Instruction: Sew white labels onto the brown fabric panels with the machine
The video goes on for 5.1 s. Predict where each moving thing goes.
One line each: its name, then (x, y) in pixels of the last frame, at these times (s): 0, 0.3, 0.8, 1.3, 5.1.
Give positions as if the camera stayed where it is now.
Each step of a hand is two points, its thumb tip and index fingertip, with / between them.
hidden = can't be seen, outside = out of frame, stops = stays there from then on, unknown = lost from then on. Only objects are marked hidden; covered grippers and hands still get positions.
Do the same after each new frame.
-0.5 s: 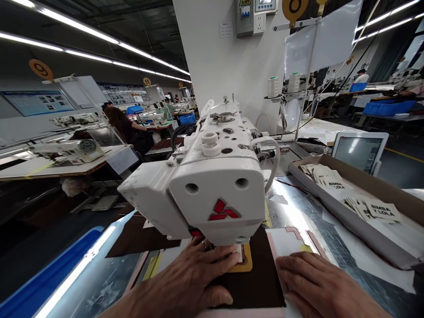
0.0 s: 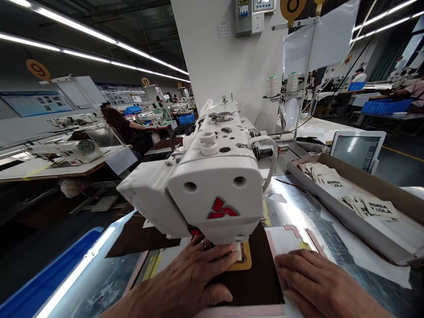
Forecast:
brown fabric panel: (248, 279) (247, 279) (243, 259) (241, 263) hidden
left hand: (222, 295)/(239, 256) (220, 291)/(239, 255) (224, 269)/(232, 246) (213, 275)/(226, 243) unknown
right hand: (289, 284)/(276, 277) (292, 282)/(277, 274) (288, 279)/(275, 261) (290, 283)/(277, 267) (408, 260)/(407, 276)

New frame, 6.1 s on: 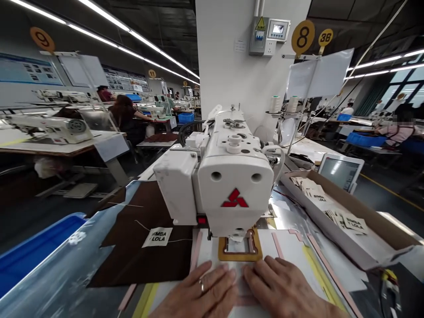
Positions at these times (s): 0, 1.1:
left hand: (227, 307)/(237, 284) outside/(235, 264)
right hand: (254, 291)/(246, 276) (251, 304)/(244, 268)

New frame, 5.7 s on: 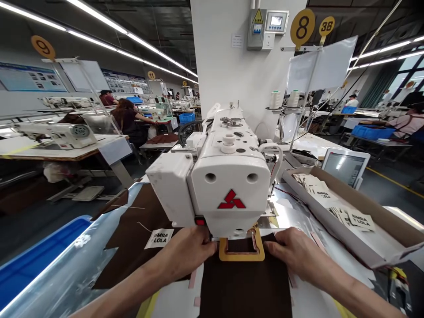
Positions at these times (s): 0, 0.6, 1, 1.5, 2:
brown fabric panel: (244, 284) (240, 283) (241, 286) (238, 285) (237, 275)
right hand: (269, 241)/(287, 254) (274, 272)/(273, 243) (277, 260)/(277, 265) (274, 303)/(267, 276) (292, 276)/(278, 267)

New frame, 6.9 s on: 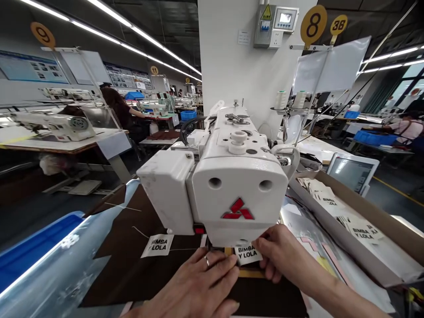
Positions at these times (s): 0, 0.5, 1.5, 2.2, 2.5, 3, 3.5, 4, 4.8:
brown fabric panel: (255, 292) (255, 293) (241, 295) (238, 290) (238, 289) (238, 293) (238, 290) (235, 290) (234, 291)
white BIMBA Y LOLA label: (247, 253) (248, 255) (235, 256) (234, 254) (234, 254) (234, 257) stops
left hand: (232, 299)/(241, 271) (232, 296)/(244, 267) (221, 304)/(241, 266) (223, 308)/(246, 269) (224, 307)/(242, 269) (218, 303)/(237, 268) (222, 309)/(240, 268) (207, 305)/(227, 262) (209, 308)/(227, 263)
right hand: (254, 240)/(255, 248) (256, 243)/(260, 254) (240, 292)/(236, 268) (239, 299)/(233, 264) (239, 294)/(233, 264) (243, 298)/(234, 263) stops

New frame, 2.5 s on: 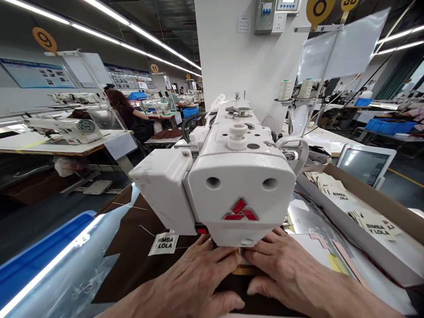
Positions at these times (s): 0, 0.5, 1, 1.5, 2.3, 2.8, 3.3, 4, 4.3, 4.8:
brown fabric panel: (244, 290) (244, 294) (243, 291) (241, 290) (239, 291) (239, 292) (239, 297) (237, 272) (239, 277) (230, 294)
left hand: (231, 304)/(248, 267) (225, 300)/(243, 266) (229, 306)/(246, 265) (214, 302)/(233, 260) (216, 304)/(233, 260) (214, 304)/(233, 260) (216, 307)/(234, 262) (220, 273)/(235, 247) (216, 274)/(232, 248) (191, 291)/(210, 260)
right hand: (246, 293)/(239, 262) (249, 297)/(239, 260) (249, 300)/(237, 261) (249, 299)/(238, 262) (248, 298)/(238, 262) (248, 299)/(239, 262) (249, 295)/(237, 262) (248, 266)/(241, 252) (251, 268)/(242, 250) (262, 298)/(250, 260)

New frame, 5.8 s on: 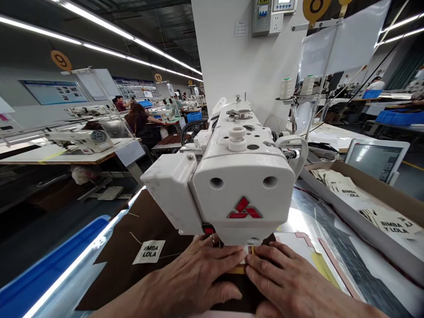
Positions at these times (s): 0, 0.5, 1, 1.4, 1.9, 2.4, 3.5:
brown fabric panel: (244, 290) (245, 289) (244, 289) (244, 289) (249, 288) (250, 288) (251, 263)
left hand: (234, 296)/(250, 256) (231, 303)/(249, 255) (227, 299)/(245, 261) (229, 300)/(247, 257) (229, 298)/(246, 260) (227, 298)/(245, 260) (229, 270)/(240, 243)
right hand: (250, 311)/(245, 270) (252, 304)/(247, 272) (251, 302)/(246, 270) (249, 302)/(245, 271) (279, 316)/(268, 282) (289, 303)/(278, 278) (292, 291)/(279, 267)

